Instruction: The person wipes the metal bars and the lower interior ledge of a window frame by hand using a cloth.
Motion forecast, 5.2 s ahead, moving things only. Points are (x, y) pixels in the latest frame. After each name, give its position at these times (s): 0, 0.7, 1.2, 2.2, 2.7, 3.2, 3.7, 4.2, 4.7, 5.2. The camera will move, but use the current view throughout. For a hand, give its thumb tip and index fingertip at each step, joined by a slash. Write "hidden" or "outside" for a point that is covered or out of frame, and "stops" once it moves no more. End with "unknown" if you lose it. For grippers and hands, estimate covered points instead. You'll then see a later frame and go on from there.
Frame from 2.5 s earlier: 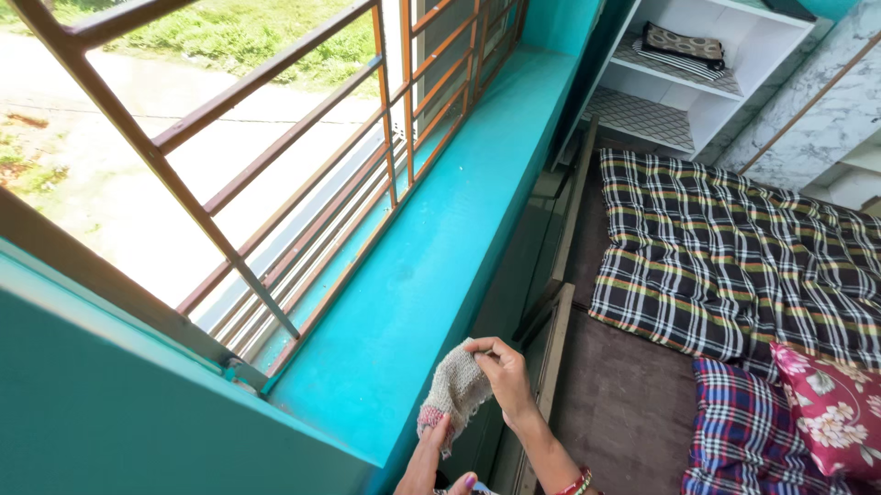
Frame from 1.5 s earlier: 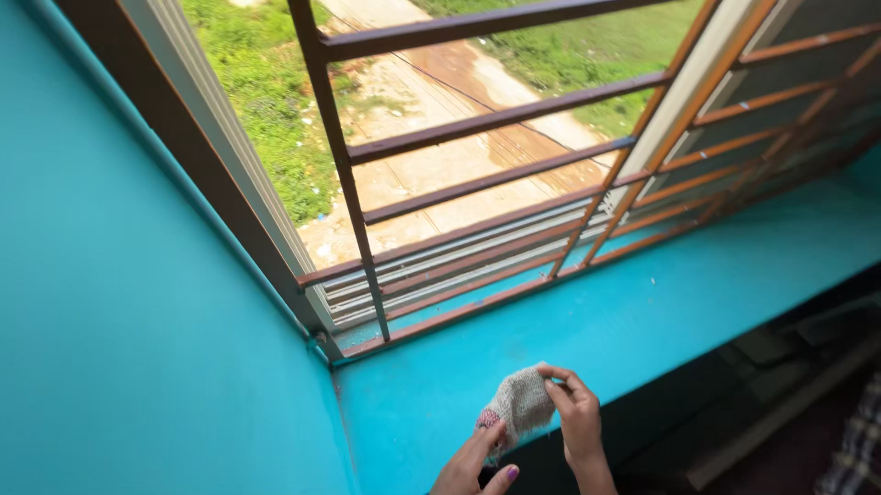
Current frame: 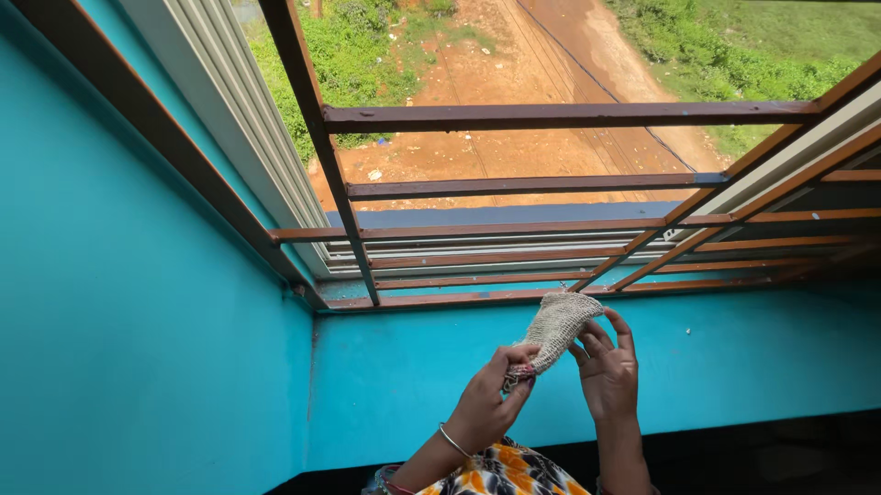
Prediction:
beige woven cleaning cloth: (556, 327) (591, 301) (567, 288) (442, 313) (497, 307) (348, 337) (431, 338) (404, 310) (568, 295) (409, 310)
left hand: (529, 386)/(525, 367) (483, 381)/(472, 363) (442, 394)/(432, 378) (416, 381)/(390, 360) (418, 377)/(394, 358) (425, 381)/(395, 361) (425, 380)/(403, 362) (419, 377)/(395, 360) stops
right hand: (590, 334)/(594, 307) (589, 286)/(601, 277) (577, 296)/(571, 285) (441, 332)/(431, 307) (491, 320)/(479, 300) (353, 354)/(333, 345) (448, 346)/(433, 327) (397, 314)/(381, 293) (578, 299)/(573, 279) (418, 317)/(400, 293)

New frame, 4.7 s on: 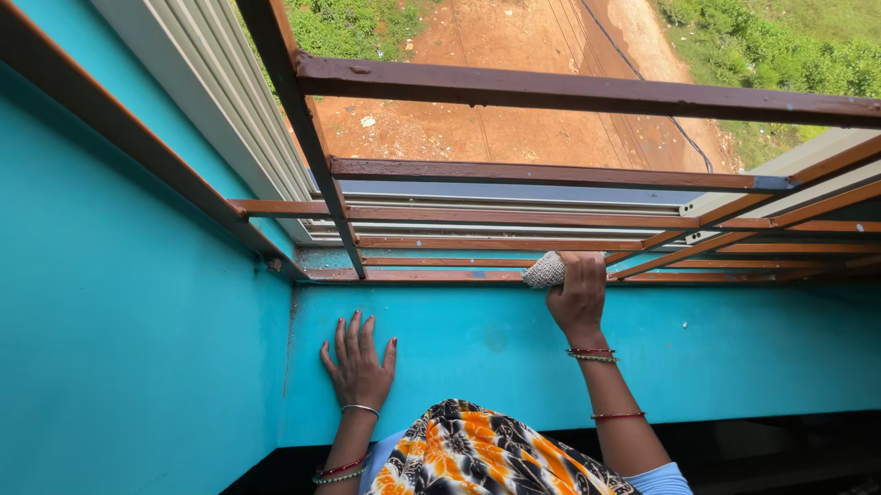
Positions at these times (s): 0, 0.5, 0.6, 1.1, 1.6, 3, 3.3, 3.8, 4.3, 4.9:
beige woven cleaning cloth: (553, 269) (381, 271) (435, 270) (456, 274) (181, 176) (305, 289) (293, 311) (285, 229) (260, 244) (373, 243)
left hand: (391, 341)/(370, 319) (388, 341)/(367, 318) (389, 344)/(368, 320) (398, 349)/(378, 325) (360, 366)/(350, 343) (372, 357)/(368, 347) (371, 361)/(368, 351) (368, 362)/(366, 352) (371, 367)/(369, 355) (385, 365)/(383, 354)
right hand: (564, 275)/(561, 253) (391, 280)/(372, 252) (444, 277)/(432, 250) (470, 287)/(451, 256) (208, 218)/(166, 196) (320, 302)/(303, 288) (311, 316)/(292, 291) (275, 242)/(225, 225) (264, 253)/(244, 239) (385, 253)/(363, 224)

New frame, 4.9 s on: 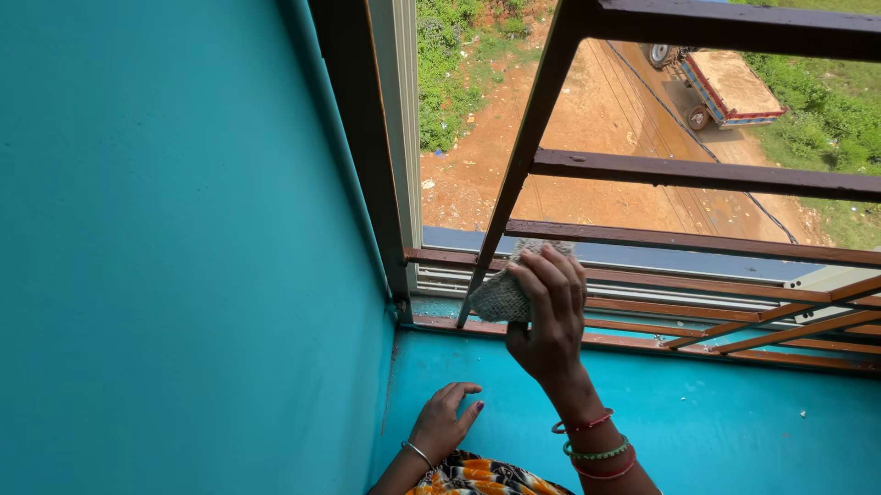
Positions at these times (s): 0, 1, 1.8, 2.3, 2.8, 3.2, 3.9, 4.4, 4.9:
beige woven cleaning cloth: (512, 286) (757, 294) (805, 302) (792, 289) (583, 269) (575, 270) (596, 258) (692, 399) (635, 386)
left hand: (481, 406)/(477, 395) (532, 435)/(527, 421) (594, 424)/(584, 409) (586, 433)/(577, 418) (536, 426)/(530, 411) (530, 422)/(525, 408) (566, 313)/(565, 286) (557, 269)/(524, 239) (545, 302)/(534, 272)
right hand: (517, 296)/(511, 268) (754, 301)/(780, 281) (822, 314)/(835, 261) (787, 280)/(823, 254) (554, 293)/(559, 242) (587, 278)/(584, 258) (610, 290)/(610, 243) (702, 280)/(703, 293) (649, 392)/(663, 356)

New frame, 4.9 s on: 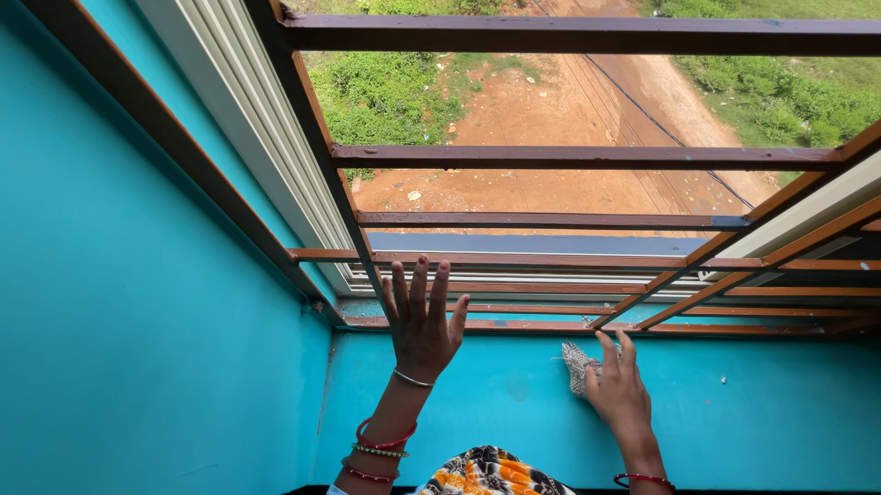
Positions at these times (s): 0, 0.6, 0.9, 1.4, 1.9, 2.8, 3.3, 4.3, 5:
beige woven cleaning cloth: (580, 368) (536, 358) (537, 387) (541, 394) (547, 392) (547, 388) (700, 340) (524, 263) (572, 266)
left hand: (466, 296)/(445, 269) (545, 401)/(526, 351) (528, 382)/(531, 361) (535, 399)/(531, 357) (529, 392)/(516, 355) (563, 422)/(574, 399) (516, 385)/(518, 354) (488, 368)/(486, 343) (514, 244)/(487, 251)
right hand: (592, 373)/(603, 337) (556, 385)/(559, 371) (565, 372)/(566, 351) (564, 393)/(564, 379) (562, 376)/(550, 364) (529, 401)/(519, 398) (644, 298)/(655, 285) (531, 260)/(519, 240) (571, 262)/(567, 252)

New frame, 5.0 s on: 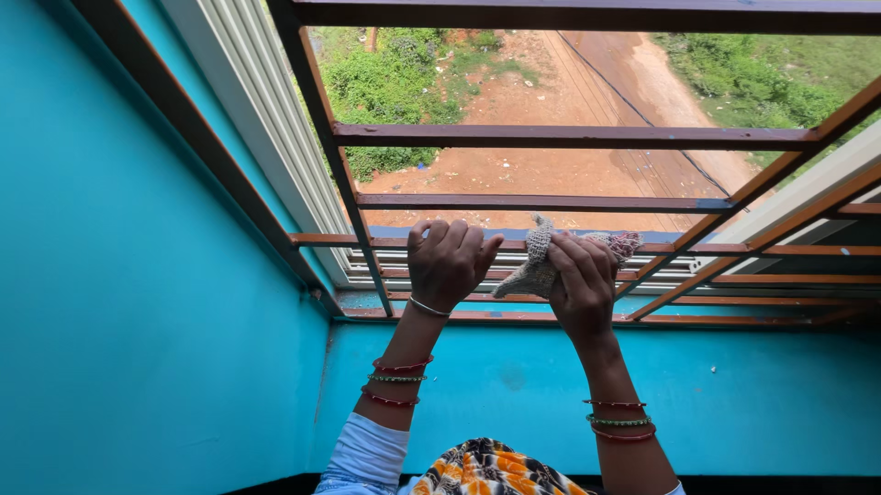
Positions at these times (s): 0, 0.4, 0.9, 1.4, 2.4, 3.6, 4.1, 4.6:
beige woven cleaning cloth: (557, 258) (587, 360) (655, 239) (585, 291) (576, 301) (586, 289) (725, 238) (787, 121)
left hand: (499, 236)/(472, 243) (522, 222)/(492, 235) (574, 225)/(540, 244) (578, 221)/(544, 244) (576, 219)/(543, 241) (576, 218)/(544, 241) (576, 229)/(546, 249) (578, 236)/(553, 254)
right hand: (555, 255)/(551, 244) (635, 321)/(624, 309) (628, 248)/(697, 224) (583, 297)/(587, 282) (572, 309)/(584, 291) (581, 297)/(586, 279) (664, 273)/(714, 238) (736, 169)/(845, 75)

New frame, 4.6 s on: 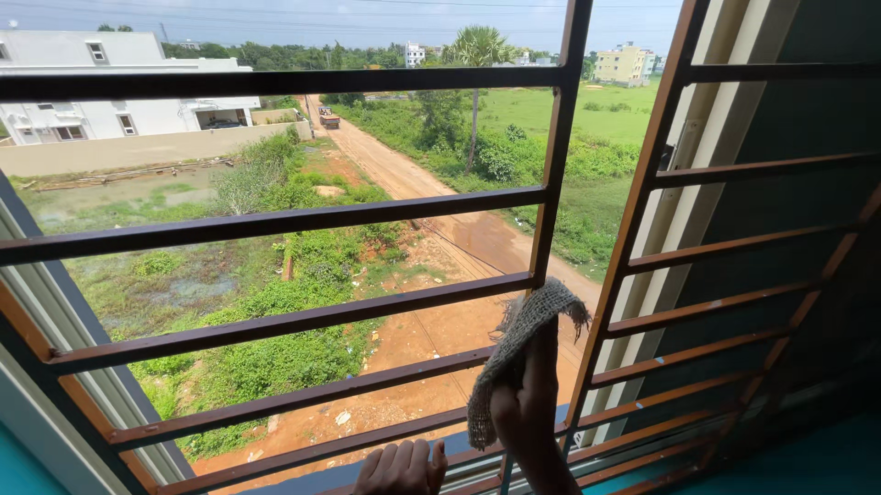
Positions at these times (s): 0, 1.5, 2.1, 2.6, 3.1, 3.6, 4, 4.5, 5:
beige woven cleaning cloth: (523, 337) (268, 359) (479, 311) (454, 372) (271, 400) (333, 412) outside (111, 461) (87, 379)
left hand: (436, 445)/(419, 469) (339, 484)/(325, 481) outside outside outside outside outside outside (341, 494)/(311, 485)
right hand: (509, 374)/(539, 305) (202, 388)/(202, 377) (487, 318)/(475, 289) (420, 383)/(422, 369) (260, 437)/(237, 410) (306, 422)/(323, 384) outside outside (20, 476)/(1, 470)

